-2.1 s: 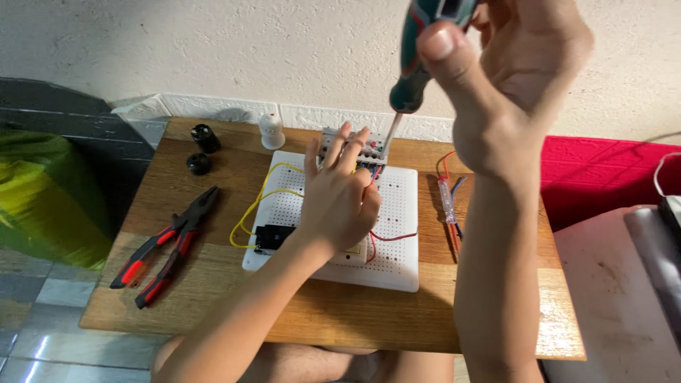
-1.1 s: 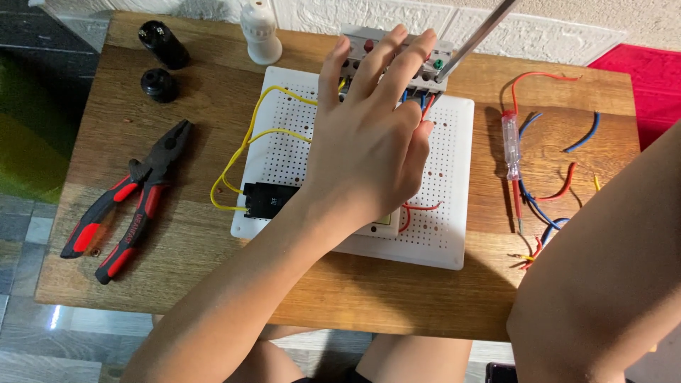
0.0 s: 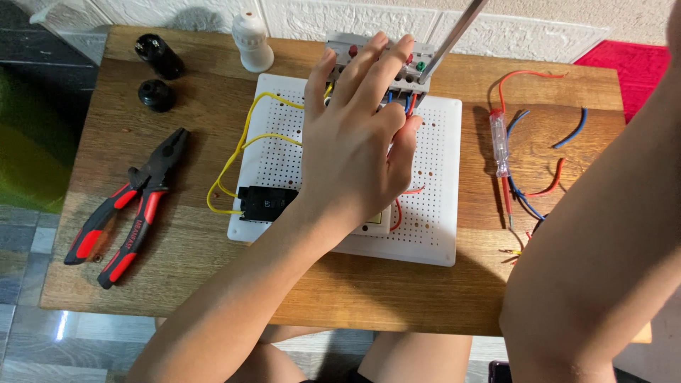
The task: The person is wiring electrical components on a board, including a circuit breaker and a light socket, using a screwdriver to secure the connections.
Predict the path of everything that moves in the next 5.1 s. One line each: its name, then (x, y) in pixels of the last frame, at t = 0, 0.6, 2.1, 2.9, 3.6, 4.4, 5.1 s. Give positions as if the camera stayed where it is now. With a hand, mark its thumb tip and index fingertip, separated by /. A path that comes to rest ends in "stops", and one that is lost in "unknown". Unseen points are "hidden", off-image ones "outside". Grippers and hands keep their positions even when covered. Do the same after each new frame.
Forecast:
green-handled screwdriver: (462, 24) outside hidden hidden hidden hidden hidden
left hand: (413, 118)/(389, 144) (408, 122)/(399, 144) (423, 135)/(405, 149) (408, 129)/(399, 156) (411, 128)/(399, 156) stops
right hand: outside/(596, 2) outside unknown

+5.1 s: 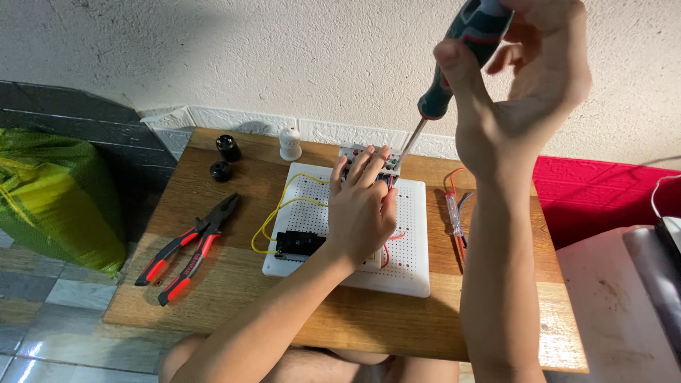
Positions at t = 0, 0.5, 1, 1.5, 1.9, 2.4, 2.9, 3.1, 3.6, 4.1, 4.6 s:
right hand: (448, 40)/(492, 8) (496, 38)/(514, 4) (470, 27)/(497, 5) (507, 36)/outside (470, 26)/(502, 10) (486, 52)/(499, 5) (436, 43)/(475, 13) (437, 40)/(484, 6) (482, 51)/outside (453, 25)/(495, 32) (489, 54)/outside

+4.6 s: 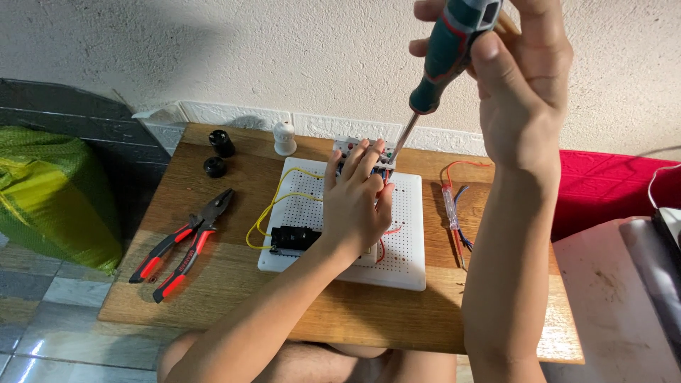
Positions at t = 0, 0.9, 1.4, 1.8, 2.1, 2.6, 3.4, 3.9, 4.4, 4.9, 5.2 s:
green-handled screwdriver: (431, 85) (417, 83) (416, 87) (417, 84) (414, 85) (419, 86) (417, 85) (420, 87) (411, 86) (420, 82) (413, 86)
right hand: (483, 41)/outside (433, 35)/(445, 2) (454, 46)/outside (422, 36)/(456, 29) (407, 32)/(441, 6) (452, 49)/outside (416, 35)/outside (441, 62)/outside (400, 43)/outside (435, 50)/outside (405, 50)/outside

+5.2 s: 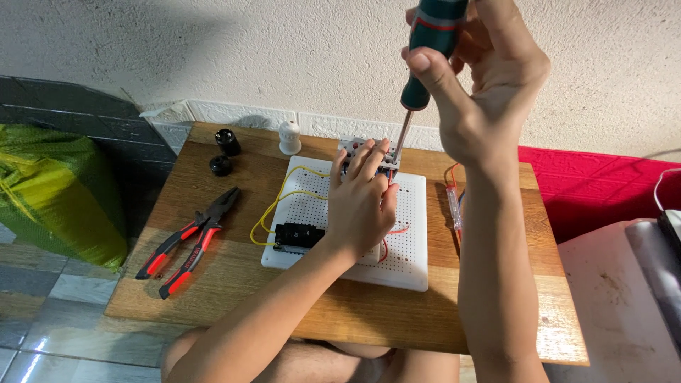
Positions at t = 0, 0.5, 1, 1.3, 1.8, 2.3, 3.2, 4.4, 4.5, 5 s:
right hand: (411, 49)/outside (397, 34)/outside (441, 53)/outside (422, 46)/outside (401, 42)/outside (437, 57)/(463, 1) (438, 44)/outside (406, 39)/outside (405, 39)/outside (432, 53)/outside

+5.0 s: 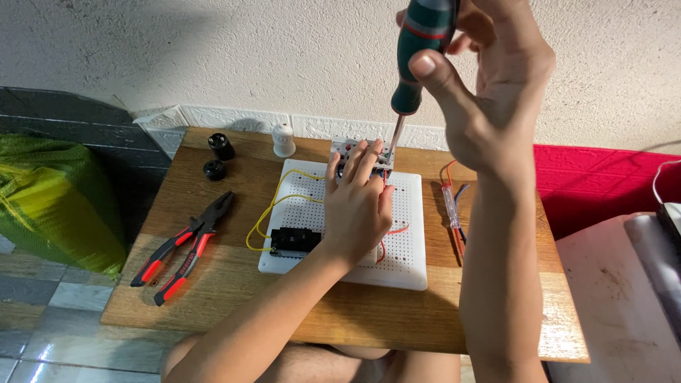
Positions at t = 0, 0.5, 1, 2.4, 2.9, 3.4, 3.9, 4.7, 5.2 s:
green-handled screwdriver: (409, 87) (399, 85) (405, 86) (397, 88) (402, 91) (373, 91) (408, 85) (429, 80) (475, 71)
left hand: (388, 186)/(380, 200) (387, 185)/(379, 199) (389, 187)/(379, 200) (389, 187)/(379, 200) (390, 186)/(381, 199) (391, 187)/(380, 199) (392, 187)/(381, 201) (392, 194)/(380, 208) (381, 203)/(379, 206)
right hand: (415, 53)/outside (392, 43)/outside (424, 50)/outside (410, 47)/outside (396, 48)/(442, 17) (393, 49)/(418, 9) (430, 31)/(449, 4) (442, 19)/(452, 7) outside

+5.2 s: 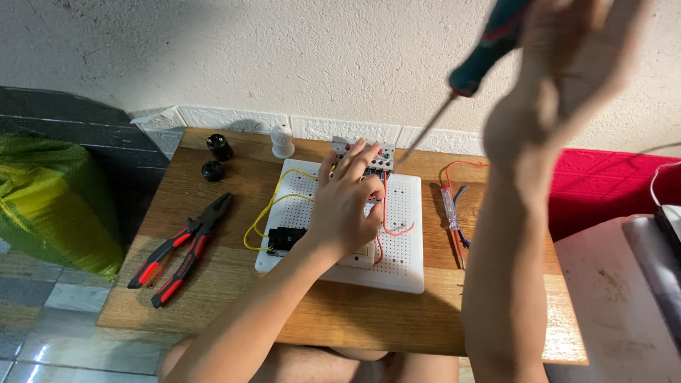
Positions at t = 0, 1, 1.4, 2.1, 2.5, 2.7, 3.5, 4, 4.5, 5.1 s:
green-handled screwdriver: (472, 70) (447, 193) (439, 205) (426, 214) (426, 217) (428, 208) stops
tall black light socket body: (219, 147) (219, 147) (219, 147) (219, 147) (219, 147) (219, 147) (299, 127) (304, 90) (468, 181) (403, 205)
short red wire: (385, 223) (395, 225) (396, 228) (395, 227) (395, 227) (395, 228) hidden hidden (411, 234) hidden
left hand: (378, 203)/(376, 206) (392, 224)/(390, 221) (400, 230)/(388, 225) (404, 231)/(388, 228) (403, 230)/(387, 229) (406, 233)/(388, 228) (454, 230)/(442, 224) (454, 234)/(448, 229) (444, 241)/(430, 218) (417, 217)/(408, 187)
right hand: outside (420, 142)/(419, 129) (419, 158)/(419, 144) (416, 170)/(422, 156) (415, 169)/(423, 159) (415, 156)/(431, 144) (303, 133)/(302, 108) (307, 98)/(300, 75) (470, 189)/(474, 162) (449, 164)/(453, 156)

